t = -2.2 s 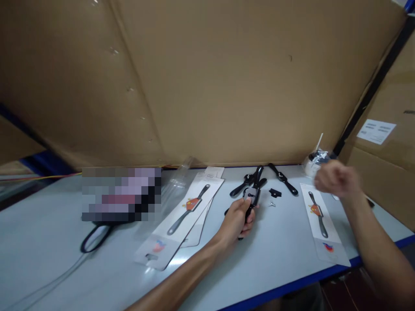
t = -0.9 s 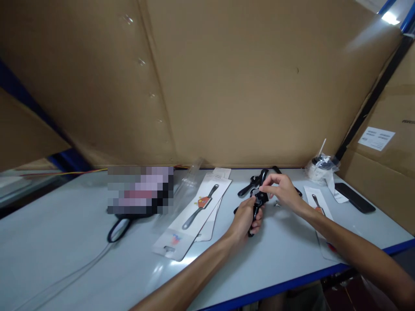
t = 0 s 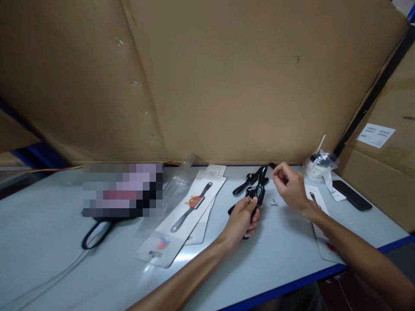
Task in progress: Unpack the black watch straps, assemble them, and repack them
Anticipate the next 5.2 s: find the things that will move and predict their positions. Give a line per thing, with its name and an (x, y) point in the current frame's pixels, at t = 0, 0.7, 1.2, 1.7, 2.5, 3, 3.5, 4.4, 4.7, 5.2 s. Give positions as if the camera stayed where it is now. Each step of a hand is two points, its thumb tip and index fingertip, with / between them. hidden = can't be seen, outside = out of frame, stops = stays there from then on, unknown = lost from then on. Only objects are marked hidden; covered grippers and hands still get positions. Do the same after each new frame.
black two-handled strap-like tool: (257, 194) (262, 196) (265, 201) (264, 204) (263, 208) stops
small black cap plate: (259, 194) (264, 196) (268, 200) hidden hidden hidden hidden hidden hidden hidden
small silver screw: (274, 203) (277, 198) (271, 188) (261, 197) hidden hidden hidden hidden hidden hidden
left hand: (262, 194)/(260, 206) (268, 197)/(261, 210) (270, 200)/(265, 212) (270, 201)/(263, 211) (264, 207)/(265, 209) (264, 208)/(265, 207) (269, 199)/(263, 208) (259, 187)/(263, 212) (256, 189)/(263, 196) (255, 189)/(263, 196)
right hand: (274, 176)/(272, 178) (279, 203)/(275, 207) (270, 189)/(270, 190) (261, 193)/(263, 199) (264, 199)/(262, 207) (262, 197)/(265, 200) (262, 196)/(268, 202) (258, 197)/(265, 211) (260, 193)/(266, 207) (261, 193)/(263, 206)

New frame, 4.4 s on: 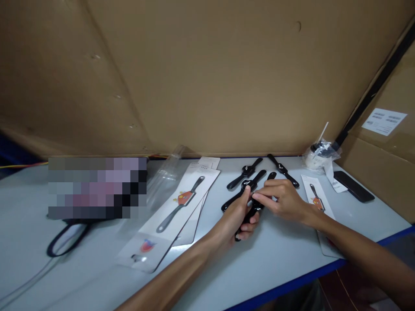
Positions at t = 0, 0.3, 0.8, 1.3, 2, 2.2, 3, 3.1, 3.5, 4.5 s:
left hand: (255, 182)/(259, 209) (252, 184)/(260, 191) (251, 184)/(260, 191) (252, 184)/(263, 192) (250, 184)/(258, 189) (250, 183)/(260, 189) (252, 184)/(259, 186) (252, 184)/(259, 186) (255, 183)/(259, 186) (253, 183)/(257, 183)
right hand: (254, 193)/(261, 207) (256, 189)/(263, 204) (257, 188)/(260, 202) (256, 189)/(253, 200) (254, 193)/(258, 207) (257, 187)/(259, 200) (260, 180)/(263, 195) (261, 179)/(264, 195) (260, 181)/(264, 197) (261, 179)/(260, 192)

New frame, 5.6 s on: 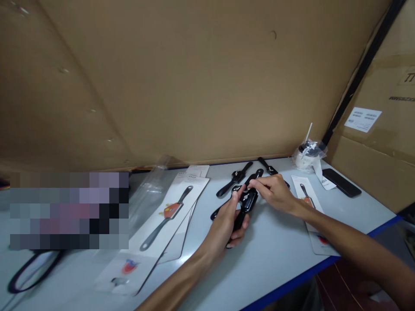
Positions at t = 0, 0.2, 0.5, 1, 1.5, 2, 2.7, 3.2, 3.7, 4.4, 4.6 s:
black two-handled strap-like tool: (248, 200) (248, 200) (248, 204) (247, 205) (247, 204) (244, 199) (240, 189) (245, 194) (244, 191) (252, 206) (252, 206)
left hand: (240, 188)/(246, 187) (239, 188)/(246, 188) (238, 187)/(246, 188) (240, 187)/(246, 189) (241, 188)/(246, 190) (233, 186)/(244, 186) (241, 193)/(233, 178) (250, 197)/(241, 181) (246, 195)/(237, 178) (252, 197)/(259, 204) (249, 197)/(258, 209)
right hand: (250, 181)/(252, 196) (248, 185)/(254, 201) (247, 188)/(259, 206) (246, 191)/(250, 208) (246, 190)/(258, 209) (246, 189)/(252, 201) (251, 182)/(254, 181) (248, 185)/(257, 199) (254, 179)/(254, 196) (243, 189)/(253, 202) (242, 190)/(255, 205)

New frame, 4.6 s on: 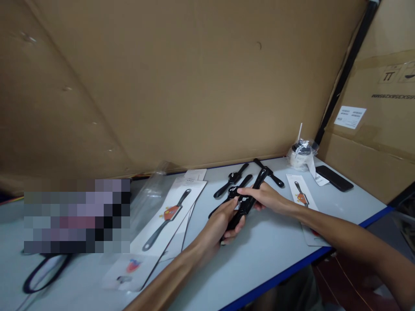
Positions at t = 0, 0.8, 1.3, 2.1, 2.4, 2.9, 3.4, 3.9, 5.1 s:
black two-handled strap-like tool: (246, 203) (248, 203) (237, 194) (237, 190) (237, 191) (238, 198) (254, 197) (249, 195) (249, 196)
left hand: (242, 195)/(252, 206) (245, 194)/(249, 210) (233, 190)/(232, 207) (237, 194)/(243, 196) (237, 196)/(242, 191) (237, 189)/(244, 194) (230, 192)/(233, 200) (213, 189)/(217, 189) (211, 198)/(224, 196)
right hand: (236, 189)/(249, 202) (238, 189)/(246, 204) (250, 172)/(254, 178) (236, 196)/(240, 195) (238, 196)/(242, 197) (252, 171)/(252, 176) (260, 180)/(262, 188) (262, 171)/(259, 173) (274, 164)/(277, 171)

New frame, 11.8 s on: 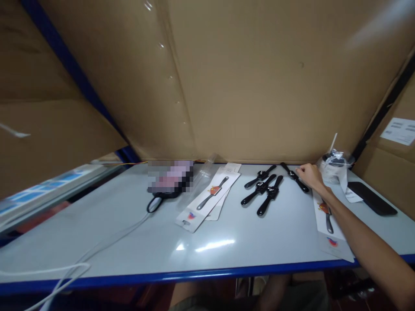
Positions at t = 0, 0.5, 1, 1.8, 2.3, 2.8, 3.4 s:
clear plastic blister cover: (200, 180) (200, 180) (200, 180) (198, 185) hidden hidden (269, 174)
right hand: (297, 169)/(299, 177) (297, 170)/(298, 177) (295, 170)/(297, 177) (295, 171)/(295, 177) (294, 172)/(295, 178) (296, 168)/(296, 175) (266, 184)/(272, 194)

